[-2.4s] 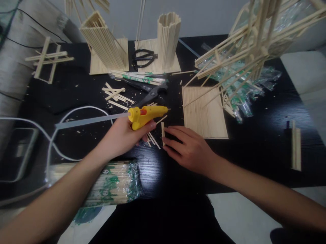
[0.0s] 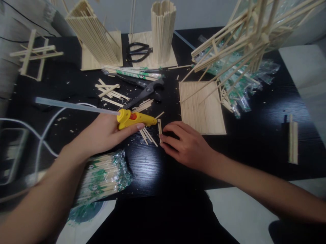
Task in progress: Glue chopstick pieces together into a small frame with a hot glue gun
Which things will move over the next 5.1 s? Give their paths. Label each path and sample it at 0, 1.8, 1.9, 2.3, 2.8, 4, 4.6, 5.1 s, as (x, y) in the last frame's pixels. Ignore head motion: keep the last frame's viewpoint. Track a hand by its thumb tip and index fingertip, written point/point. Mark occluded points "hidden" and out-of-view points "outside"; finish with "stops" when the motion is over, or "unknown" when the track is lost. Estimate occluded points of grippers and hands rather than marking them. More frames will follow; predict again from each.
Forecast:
yellow hot glue gun: (133, 119) (135, 125) (134, 123) (134, 125) (134, 119) (124, 96) stops
left hand: (141, 127)/(141, 123) (141, 135)/(131, 139) (141, 132)/(136, 132) (141, 134)/(135, 135) (142, 126)/(136, 128) (143, 125)/(149, 118) (158, 141)/(161, 122) (159, 140)/(159, 121)
right hand: (164, 142)/(160, 140) (164, 142)/(162, 142) (164, 142)/(162, 143) (163, 142)/(162, 144) (164, 142)/(163, 144) (162, 142)/(160, 141) (166, 143)/(159, 128) (165, 141)/(159, 128)

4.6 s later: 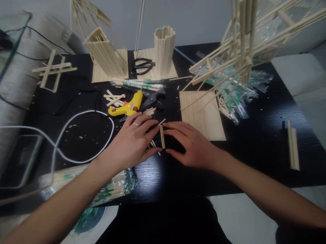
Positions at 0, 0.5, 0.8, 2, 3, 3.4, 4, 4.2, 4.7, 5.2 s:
pair of short chopstick pieces: (162, 137) (162, 136) (162, 136) (162, 136) (162, 137) (162, 137) (163, 137) (164, 137) (168, 134) (170, 131)
left hand: (161, 146)/(163, 128) (162, 146)/(162, 128) (162, 146)/(160, 124) (160, 145)/(161, 130) (160, 144)/(163, 132) (159, 144)/(163, 132) (162, 146)/(163, 135) (163, 147)/(164, 134) (162, 146)/(168, 139) (163, 142)/(163, 138)
right hand: (169, 148)/(162, 135) (168, 146)/(162, 134) (167, 146)/(162, 134) (168, 142)/(163, 135) (167, 143)/(160, 135) (166, 143)/(163, 135) (169, 140)/(162, 131) (170, 137)/(163, 130) (173, 127)/(173, 123) (179, 119)/(183, 118)

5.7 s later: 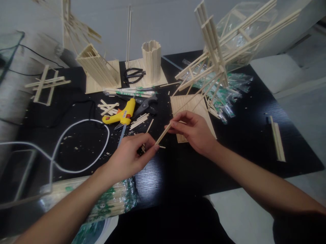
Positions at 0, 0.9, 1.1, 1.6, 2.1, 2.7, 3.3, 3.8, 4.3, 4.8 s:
pair of short chopstick pieces: (163, 135) (163, 136) (162, 137) (165, 135) (167, 137) (169, 138) (166, 135) (162, 146) (163, 150) (162, 150)
left hand: (156, 146)/(153, 152) (158, 147)/(154, 153) (159, 147)/(155, 152) (159, 145)/(157, 155) (161, 147)/(158, 159) (162, 149)/(159, 160) (157, 149)/(156, 135) (163, 162)/(164, 130) (164, 164)/(164, 137) (164, 163)/(164, 136)
right hand: (170, 124)/(175, 122) (168, 125)/(166, 126) (167, 126)/(166, 127) (166, 135)/(165, 129) (165, 142)/(166, 136) (163, 147)/(164, 140) (165, 138)/(162, 130) (160, 150)/(156, 141) (161, 146)/(161, 147) (161, 143)/(158, 143)

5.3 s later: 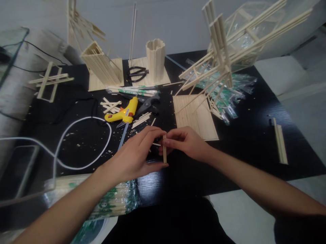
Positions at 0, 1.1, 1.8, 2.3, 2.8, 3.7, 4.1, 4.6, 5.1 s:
yellow hot glue gun: (127, 112) (128, 112) (113, 110) (136, 127) (148, 136) (133, 124) (142, 131) (141, 130) (137, 127)
pair of short chopstick pieces: (165, 148) (162, 133) (170, 123) (172, 121) (171, 119) (171, 123) (168, 120) stops
left hand: (166, 163)/(166, 136) (121, 121)/(125, 108) (128, 115)/(124, 120) (145, 135)/(146, 131) (153, 143)/(145, 145) (141, 130)/(136, 132) (150, 137)/(142, 139) (149, 136)/(140, 139) (146, 132)/(138, 136)
right hand: (163, 145)/(163, 145) (164, 138)/(165, 133) (169, 130)/(170, 130) (174, 124)/(174, 123) (174, 124)/(175, 121) (171, 128)/(171, 125) stops

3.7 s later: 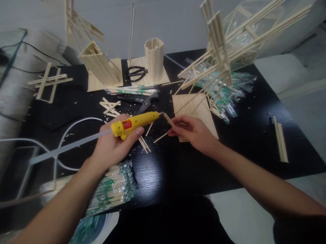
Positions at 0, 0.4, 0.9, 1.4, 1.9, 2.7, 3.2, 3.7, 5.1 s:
yellow hot glue gun: (132, 124) (142, 131) (141, 130) (137, 127) (133, 124) (139, 129) (139, 128) (142, 132) (134, 129)
left hand: (140, 129)/(135, 132) (149, 136)/(141, 139) (148, 136)/(140, 139) (145, 132)/(138, 135) (141, 129)/(137, 130) (146, 134)/(138, 138) (145, 134)/(136, 137) (148, 137)/(141, 139) (145, 135)/(142, 136)

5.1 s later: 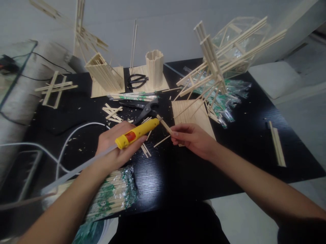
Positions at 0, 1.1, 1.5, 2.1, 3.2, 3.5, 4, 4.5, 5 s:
yellow hot glue gun: (135, 134) (126, 125) (126, 125) (132, 126) (136, 128) (137, 128) (138, 128) (144, 131) (139, 127)
pair of short chopstick pieces: (166, 126) (156, 140) (156, 141) (160, 139) (160, 141) (160, 141) (161, 141) (161, 143) (160, 140)
left hand: (146, 140)/(143, 141) (147, 134)/(138, 136) (149, 136)/(139, 136) (152, 135)/(146, 137) (157, 138)/(149, 138) (157, 138)/(149, 139) (157, 139)/(151, 140) (160, 142)/(155, 145) (155, 137)/(150, 140)
right hand: (171, 135)/(171, 131) (162, 148)/(162, 144) (163, 150)/(161, 147) (161, 147)/(160, 137) (166, 145)/(161, 145) (166, 146)/(162, 146) (165, 146)/(162, 145) (164, 147)/(161, 147) (164, 144)/(163, 142)

